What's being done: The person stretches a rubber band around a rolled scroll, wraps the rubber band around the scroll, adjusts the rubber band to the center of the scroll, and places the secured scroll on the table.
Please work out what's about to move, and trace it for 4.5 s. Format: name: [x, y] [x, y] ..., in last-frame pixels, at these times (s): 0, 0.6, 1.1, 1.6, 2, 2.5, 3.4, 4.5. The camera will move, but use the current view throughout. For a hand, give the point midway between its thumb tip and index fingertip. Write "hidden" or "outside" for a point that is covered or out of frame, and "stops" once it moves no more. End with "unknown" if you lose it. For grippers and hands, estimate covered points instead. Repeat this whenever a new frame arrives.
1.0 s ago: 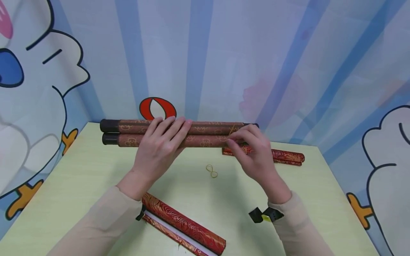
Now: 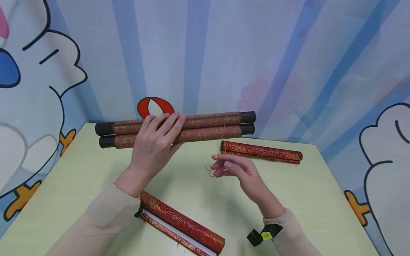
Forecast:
brown rolled scroll with black ends: [176, 130] [179, 128] [176, 128] [175, 132] [178, 136] [182, 138] [185, 137] [186, 140]
yellow rubber band: [223, 134] [224, 132] [219, 131] [220, 127] [225, 129] [230, 129] [232, 131] [233, 135]
left hand: [186, 129] [189, 127] [186, 127] [187, 130] [189, 135] [191, 137] [193, 137] [190, 140]
right hand: [218, 157] [207, 154] [217, 152] [221, 156] [228, 147] [234, 135] [242, 128] [237, 133]

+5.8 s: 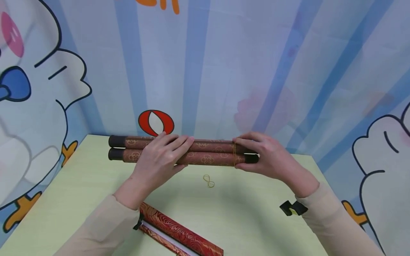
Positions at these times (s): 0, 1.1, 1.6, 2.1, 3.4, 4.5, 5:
right hand: [233, 153] [233, 154] [230, 150] [231, 151] [229, 155] [227, 153] [222, 153]

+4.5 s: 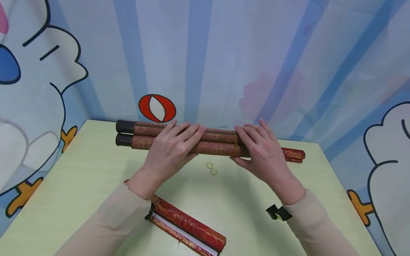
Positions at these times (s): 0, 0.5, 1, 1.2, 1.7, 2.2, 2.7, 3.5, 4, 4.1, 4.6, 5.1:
brown rolled scroll with black ends: [193, 139] [196, 140] [195, 140] [195, 141] [198, 141] [200, 141] [211, 139] stops
yellow rubber band: [236, 142] [233, 142] [235, 142] [234, 142] [233, 143] [234, 143] [244, 141] stops
left hand: [201, 140] [204, 141] [203, 141] [203, 141] [205, 142] [205, 140] [194, 136] [190, 138] stops
right hand: [232, 143] [227, 143] [231, 143] [229, 143] [228, 144] [232, 143] [241, 142] [243, 143] [241, 142] stops

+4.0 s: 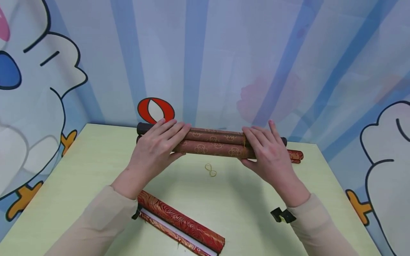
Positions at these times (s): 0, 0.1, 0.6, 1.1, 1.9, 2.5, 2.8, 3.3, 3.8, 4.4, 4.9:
yellow rubber band: [244, 144] [244, 144] [244, 143] [244, 143] [241, 143] [237, 144] [239, 144] [236, 143] [237, 143] [234, 145] [234, 145]
right hand: [239, 144] [238, 144] [236, 144] [237, 143] [236, 144] [233, 144] [231, 144] [233, 144] [232, 143] stops

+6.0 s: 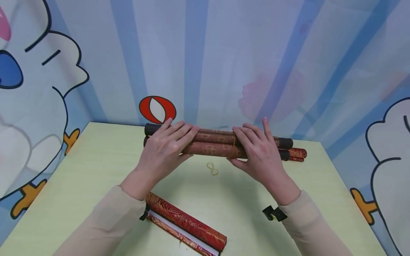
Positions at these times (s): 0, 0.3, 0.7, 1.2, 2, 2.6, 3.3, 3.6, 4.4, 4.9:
brown rolled scroll with black ends: [218, 144] [221, 144] [221, 145] [220, 145] [221, 145] [229, 149] [223, 146] [222, 146] [222, 148] [225, 151]
yellow rubber band: [234, 144] [230, 143] [231, 145] [232, 144] [227, 144] [225, 146] [225, 145] [224, 146] [223, 147] [227, 150]
left hand: [196, 141] [199, 142] [197, 142] [199, 143] [199, 143] [203, 145] [200, 144] [199, 144] [199, 146] [204, 147]
right hand: [229, 144] [223, 144] [232, 145] [227, 145] [226, 146] [221, 147] [229, 147] [235, 148] [240, 149] [242, 152]

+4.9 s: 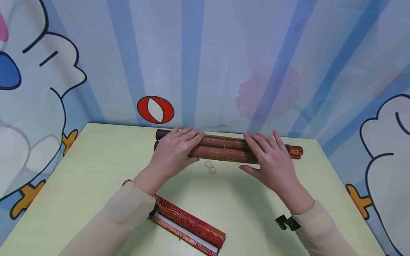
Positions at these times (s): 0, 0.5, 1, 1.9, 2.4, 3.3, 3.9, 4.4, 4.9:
brown rolled scroll with black ends: [222, 149] [239, 151] [253, 153] [258, 159] stops
yellow rubber band: [224, 148] [240, 149] [253, 151] [259, 159] [262, 160] hidden hidden hidden hidden
left hand: [202, 145] [218, 146] [233, 151] [239, 160] [241, 161] [239, 156] [218, 146] [201, 146] [189, 152]
right hand: [239, 150] [247, 152] [252, 161] [257, 165] [255, 167] [251, 167] [240, 162] [234, 160] [225, 158]

